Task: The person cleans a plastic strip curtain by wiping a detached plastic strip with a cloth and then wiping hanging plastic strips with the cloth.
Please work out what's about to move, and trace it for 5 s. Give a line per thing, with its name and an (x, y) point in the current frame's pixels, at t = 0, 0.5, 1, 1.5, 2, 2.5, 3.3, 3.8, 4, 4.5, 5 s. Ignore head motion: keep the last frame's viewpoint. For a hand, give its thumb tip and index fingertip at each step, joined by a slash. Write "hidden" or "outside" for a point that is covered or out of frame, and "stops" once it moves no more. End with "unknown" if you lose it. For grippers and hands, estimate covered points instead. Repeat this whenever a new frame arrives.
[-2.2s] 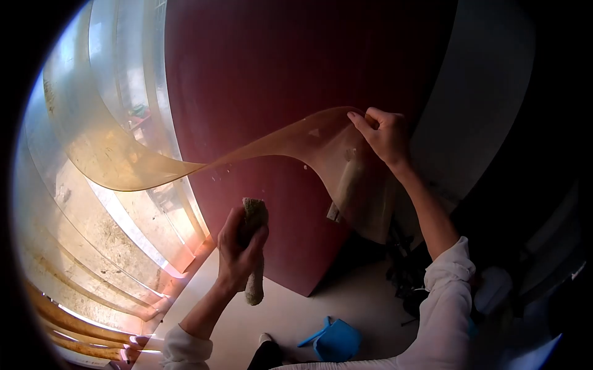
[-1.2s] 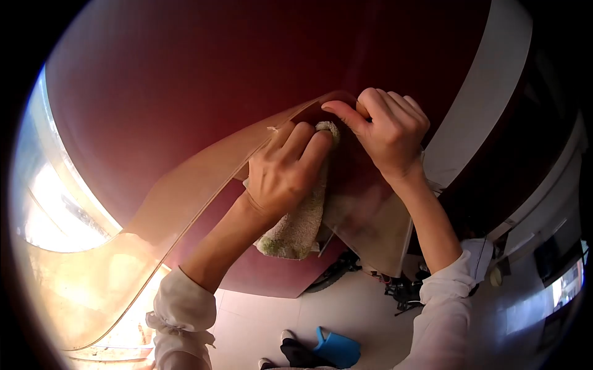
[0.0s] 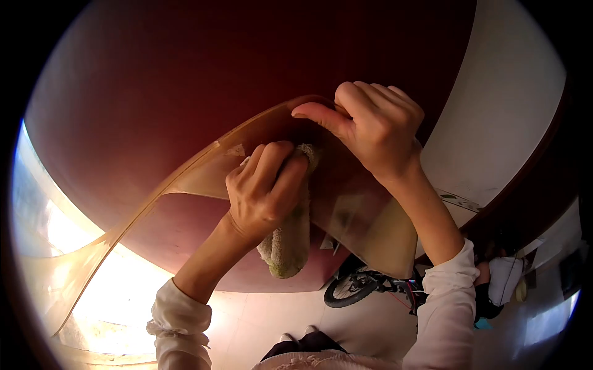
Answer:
greenish cleaning cloth: (291, 227) (298, 235) (305, 230) (295, 248) (300, 241) (256, 204) (287, 215) (292, 224) (291, 215) (284, 220) (297, 214)
translucent yellowish plastic curtain strip: (213, 172) (234, 167) (228, 168) (216, 177) (220, 176) (218, 174) (218, 175) (222, 170) (226, 168) (225, 167) (219, 176)
left hand: (292, 165)/(299, 157) (295, 197)/(298, 187) (295, 180)/(301, 173) (294, 190)/(278, 207) (286, 188)/(288, 199) (303, 180)/(312, 166) (304, 190)/(311, 181) (293, 197)/(297, 189) (299, 193)/(304, 184) (281, 196)/(286, 185) (310, 194)/(316, 184)
right hand: (299, 112)/(354, 117) (299, 118)/(349, 116) (299, 118)/(350, 117) (298, 120)/(350, 117) stops

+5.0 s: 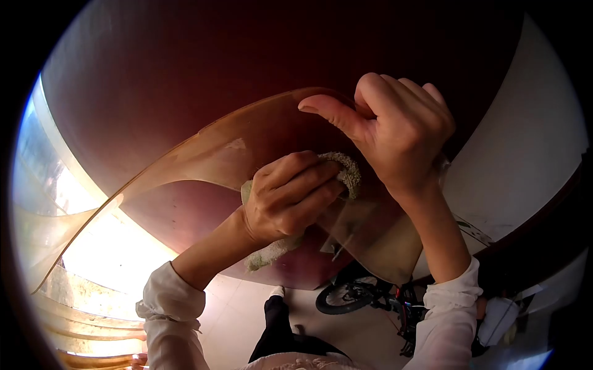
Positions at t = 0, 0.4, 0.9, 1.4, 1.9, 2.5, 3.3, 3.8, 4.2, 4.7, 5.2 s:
greenish cleaning cloth: (296, 213) (298, 223) (300, 222) (227, 247) (206, 270) (319, 178) (296, 212) (243, 195) (259, 206) (244, 183) (252, 221)
translucent yellowish plastic curtain strip: (213, 154) (225, 153) (228, 153) (216, 160) (202, 169) (208, 162) (196, 163) (158, 155) (161, 164) (154, 155) (156, 165)
left hand: (316, 193)/(323, 183) (303, 197)/(308, 189) (308, 196)/(316, 187) (195, 224)/(199, 206) (217, 282)/(223, 273) (322, 171)/(306, 143) (291, 182)/(298, 164) (255, 187)/(236, 158) (261, 193)/(255, 172) (248, 177)/(233, 148) (257, 199)/(249, 180)
right hand: (308, 109)/(371, 117) (312, 109)/(372, 117) (313, 109)/(374, 119) (310, 109)/(377, 118) (310, 117)/(379, 126) (313, 102)/(376, 117) (331, 94)/(376, 115) (317, 111)/(282, 100) (301, 114)/(255, 100) (287, 132)/(251, 100) (283, 132)/(247, 102)

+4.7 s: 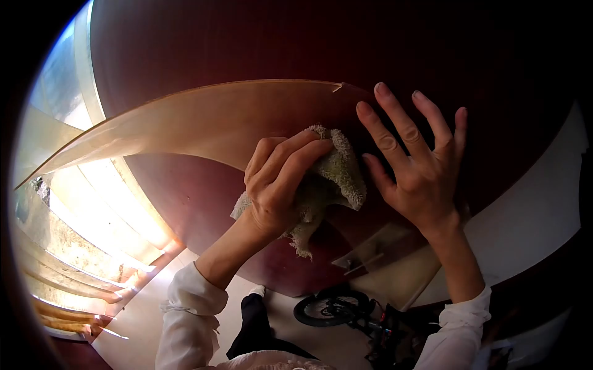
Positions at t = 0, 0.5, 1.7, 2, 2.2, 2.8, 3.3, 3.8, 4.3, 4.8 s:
greenish cleaning cloth: (320, 185) (304, 224) (303, 220) (300, 222) (303, 223) (283, 255) (271, 311) (213, 300) (133, 306) (242, 186)
translucent yellowish plastic curtain strip: (222, 123) (221, 135) (230, 163) (236, 155) (239, 158) (180, 214) (191, 284) (149, 270) (119, 219) (128, 88)
left hand: (322, 180)/(322, 148) (312, 203)/(316, 182) (308, 195)/(321, 185) (309, 198)/(322, 189) (309, 198)/(323, 189) (307, 240)/(298, 227) (305, 297)/(288, 285) (235, 283)/(221, 277) (135, 290)/(122, 284) (251, 127)/(222, 72)
right hand: (372, 151)/(360, 111) (369, 149)/(357, 111) (359, 165)/(336, 148) (351, 168)/(328, 157) (363, 167)/(333, 168) (315, 311)/(301, 272) (276, 324)/(291, 232) (224, 274)/(235, 257) (225, 238)/(255, 254) (440, 53)/(485, 85)

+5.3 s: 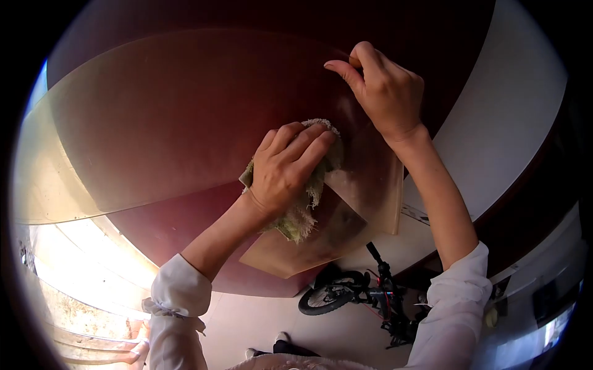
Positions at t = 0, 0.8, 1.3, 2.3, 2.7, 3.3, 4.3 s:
greenish cleaning cloth: (308, 185) (316, 176) (317, 201) (311, 202) (316, 206) (321, 191) (300, 185)
translucent yellowish plastic curtain strip: (190, 116) (207, 109) (218, 108) (217, 112) (224, 114) (215, 110) (193, 121)
left hand: (315, 155)/(329, 135) (322, 147)/(334, 129) (320, 161)/(333, 144) (313, 164)/(328, 147) (321, 165)/(335, 152) (324, 157)/(339, 144) (308, 109)/(324, 90)

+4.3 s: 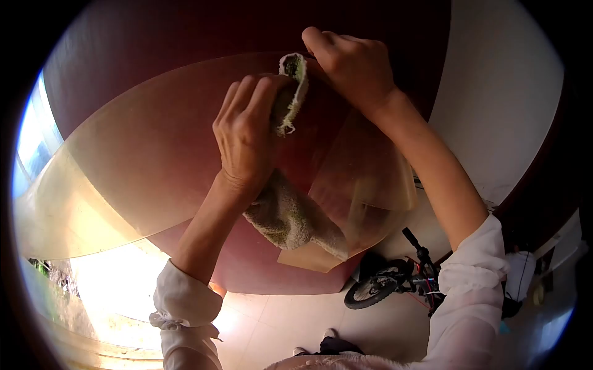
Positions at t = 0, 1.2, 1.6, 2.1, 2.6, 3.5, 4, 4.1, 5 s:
greenish cleaning cloth: (283, 180) (298, 182) (303, 185) (297, 190) (287, 185) (288, 181) (301, 275) (273, 304) (142, 231)
translucent yellowish plastic curtain strip: (181, 143) (187, 140) (188, 142) (185, 139) (176, 142) (185, 139) (191, 173) (187, 173) (203, 137)
left hand: (276, 106)/(281, 84) (309, 139)/(316, 128) (311, 142)/(321, 129) (297, 153)/(305, 141) (279, 145)/(286, 129) (298, 114)/(301, 100) (302, 257)/(310, 252) (271, 277)/(276, 278) (87, 195)/(96, 174)

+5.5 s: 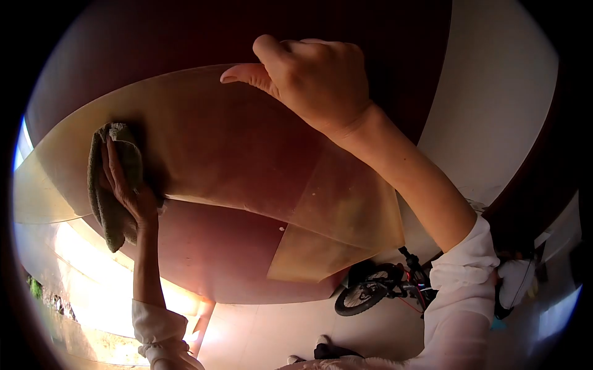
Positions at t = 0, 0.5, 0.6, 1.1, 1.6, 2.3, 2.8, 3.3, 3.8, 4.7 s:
greenish cleaning cloth: (113, 185) (308, 221) (307, 235) (304, 277) (390, 230) (254, 356) outside outside hidden hidden
translucent yellowish plastic curtain strip: (195, 137) (193, 174) (189, 174) (178, 202) (204, 200) (140, 296) (106, 349) stops
left hand: (132, 164)/(114, 138) (341, 242)/(365, 229) (342, 252)/(364, 244) (262, 227)/(284, 219) (382, 197)/(412, 195) (248, 351)/(255, 348) outside outside unknown
right hand: (234, 77)/(288, 70) (233, 102)/(277, 73) (234, 101)/(280, 73) (233, 114)/(297, 89) (243, 106)/(293, 98) (212, 239)/(242, 232) outside/(228, 369) outside outside unknown

